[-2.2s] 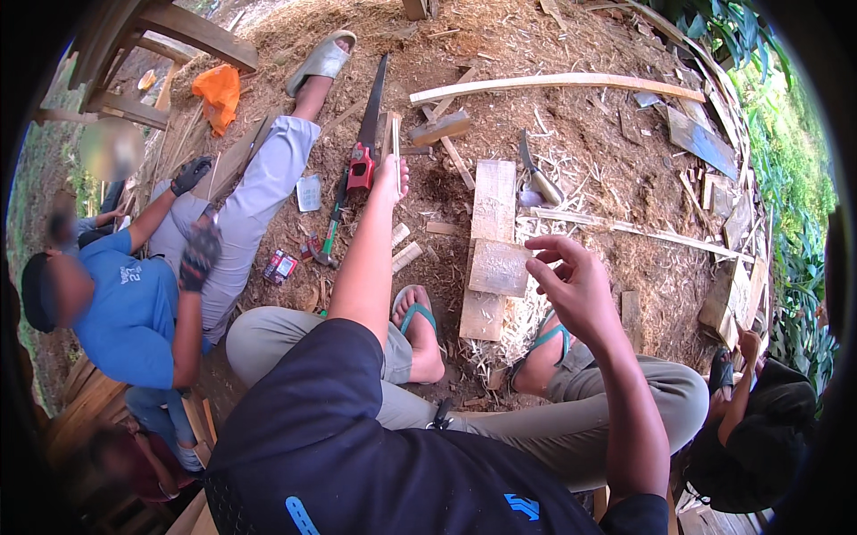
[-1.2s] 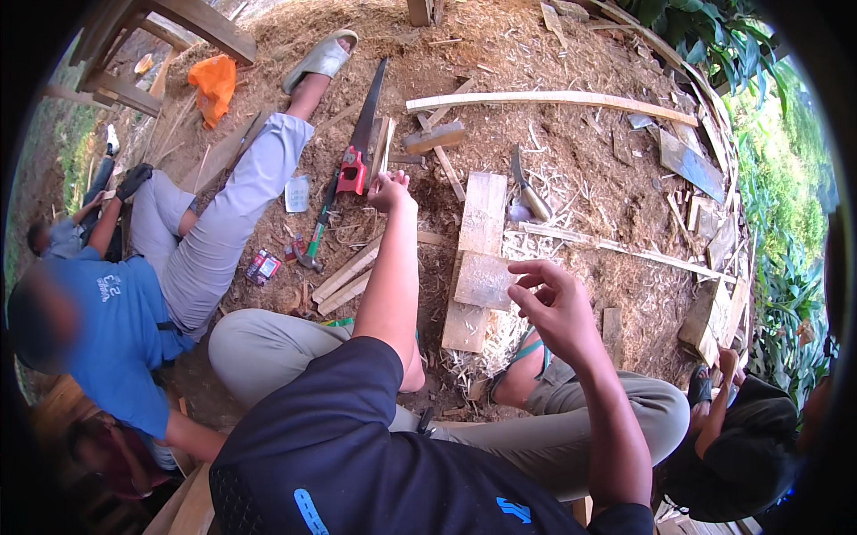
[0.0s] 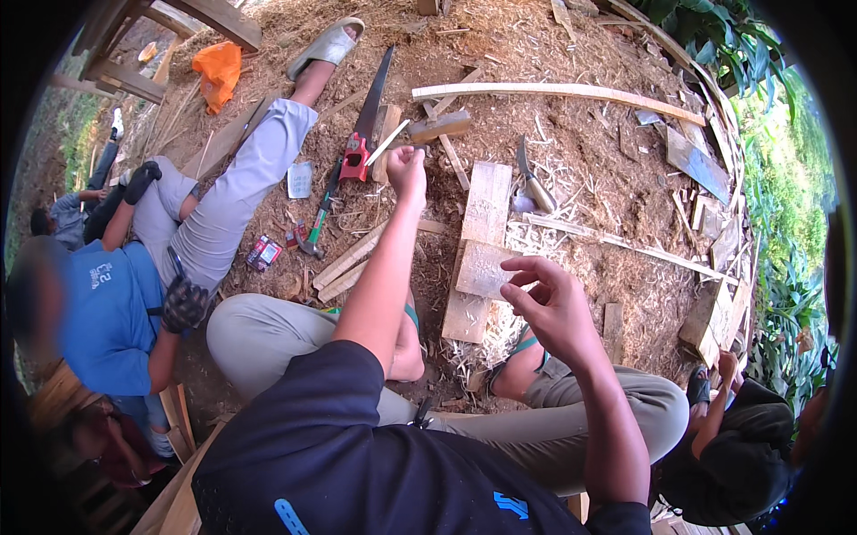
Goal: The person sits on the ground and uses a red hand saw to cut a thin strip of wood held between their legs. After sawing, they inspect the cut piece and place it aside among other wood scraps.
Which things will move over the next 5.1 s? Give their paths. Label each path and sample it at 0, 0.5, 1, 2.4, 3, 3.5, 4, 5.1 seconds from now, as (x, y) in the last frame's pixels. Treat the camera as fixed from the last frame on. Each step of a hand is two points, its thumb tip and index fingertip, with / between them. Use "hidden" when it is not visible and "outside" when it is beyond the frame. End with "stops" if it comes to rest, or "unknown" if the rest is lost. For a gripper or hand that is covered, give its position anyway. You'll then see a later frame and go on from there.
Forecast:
thin pale wooden sticks: (388, 142) (388, 142) (383, 141) (466, 250) (466, 222) (467, 220) (455, 222) (464, 219)
left hand: (418, 150)/(411, 150) (374, 133)/(368, 127) (369, 164)/(364, 153) (461, 259)/(463, 249) (446, 218)/(445, 213) (433, 215)/(428, 191) (424, 213)/(413, 188) (425, 210)/(427, 198)
right hand: (508, 290)/(507, 270) (506, 290)/(506, 279) (499, 293)/(499, 279) (483, 281)/(488, 277) (499, 256)/(491, 245) (508, 249)/(502, 238) (499, 253)/(494, 241) (508, 244)/(501, 230)

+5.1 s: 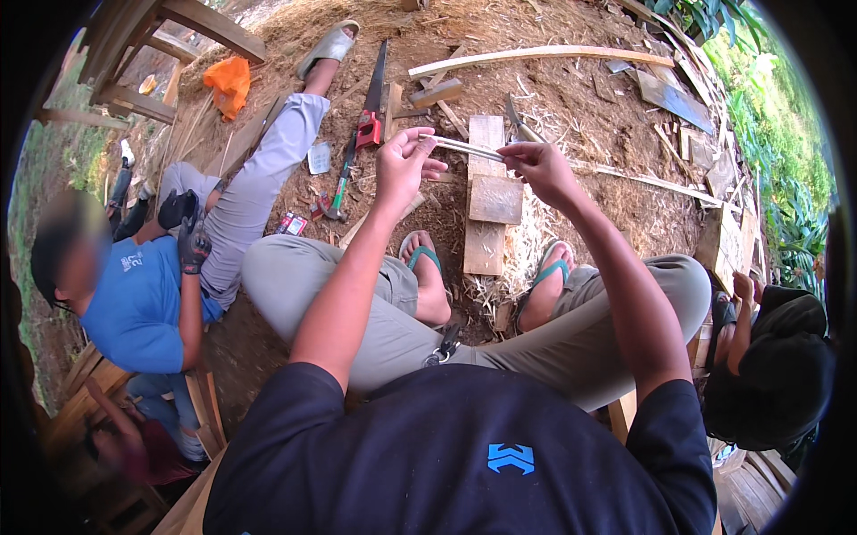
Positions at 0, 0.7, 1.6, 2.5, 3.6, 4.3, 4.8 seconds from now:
thin pale wooden sticks: (465, 147) (449, 96) (449, 108) stops
left hand: (431, 137)/(432, 132) (410, 100)/(408, 99) (416, 133)/(398, 134) (369, 156)/(369, 145) (455, 206)/(452, 187) (440, 152)/(439, 138) (385, 138)/(385, 116)
right hand: (506, 162)/(498, 154) (524, 137)/(526, 125) (509, 159)/(509, 147) (530, 189)/(515, 179) (494, 223)/(486, 167) (466, 248)/(520, 219) (469, 284)/(522, 265)

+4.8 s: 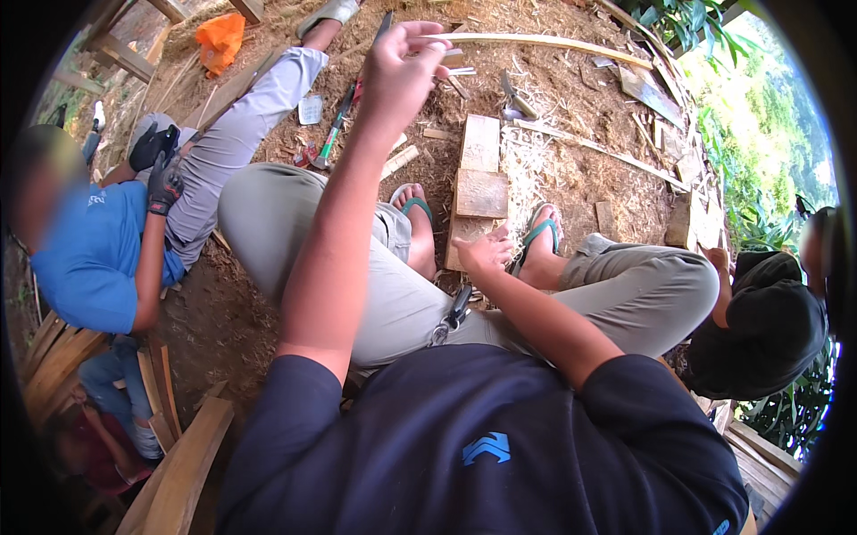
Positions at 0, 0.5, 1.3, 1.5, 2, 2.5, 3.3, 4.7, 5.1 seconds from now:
curved knife with wooden handle: (516, 98) (516, 98) (510, 96) (514, 90) (570, 92) (573, 98) (512, 151) (521, 203) (523, 199)
flat wooden slat: (399, 160) (399, 160) (399, 160) (391, 156) (380, 160) (323, 69) (482, 154) (485, 236) (474, 235)
left hand: (438, 45)/(436, 30) (242, 74)/(243, 65) (354, 214)/(346, 197) (355, 209)/(348, 194) (354, 209)/(347, 199) (283, 98)/(278, 98) (445, 163)/(434, 171) (506, 243)/(489, 241) (483, 226)/(475, 235)
right hand: (459, 241)/(514, 223) (650, 94)/(652, 103) (514, 114)/(521, 106) (523, 100)/(525, 100) (593, 100)/(584, 94) (604, 118)/(600, 113) (519, 173)/(519, 178) (537, 219)/(538, 225) (540, 213)/(539, 221)

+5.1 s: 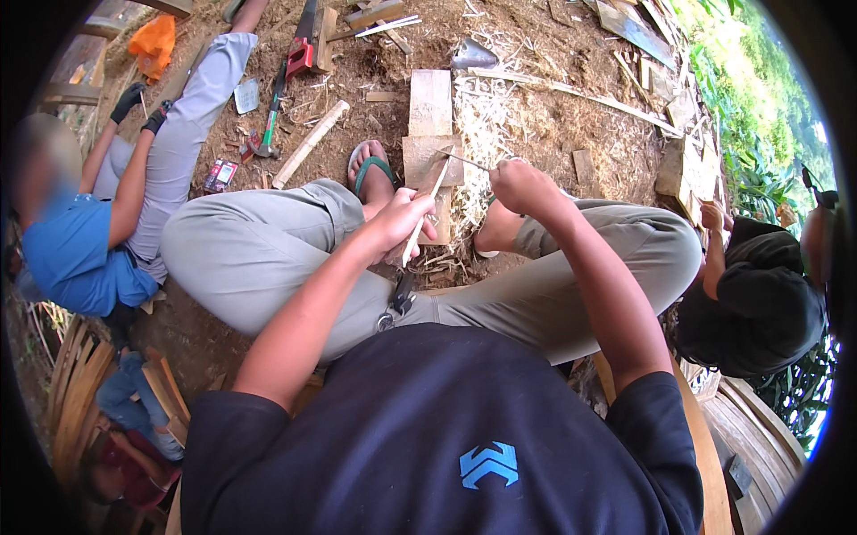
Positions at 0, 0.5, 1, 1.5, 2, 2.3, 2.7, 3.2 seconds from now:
curved knife with wooden handle: (478, 165) (471, 183) (466, 181) (463, 174) (459, 164) (454, 135) (447, 97) (483, 74)
flat wooden slat: (424, 211) (422, 219) (445, 222) (449, 222) (450, 213) (440, 218) (433, 174) (437, 157)
left hand: (431, 203)/(425, 212) (442, 213)/(426, 210) (458, 212)/(437, 205) (462, 205)/(450, 203) (465, 196)/(458, 203) (454, 205)/(452, 208) (448, 183)/(412, 155) (131, 161)/(128, 146)
right hand: (501, 177)/(503, 184) (497, 217)/(500, 212) (482, 215)/(491, 213) (480, 210)/(488, 204) (492, 222)/(485, 204) (489, 179)/(500, 185) (458, 107)/(463, 99) (492, 89)/(491, 67)

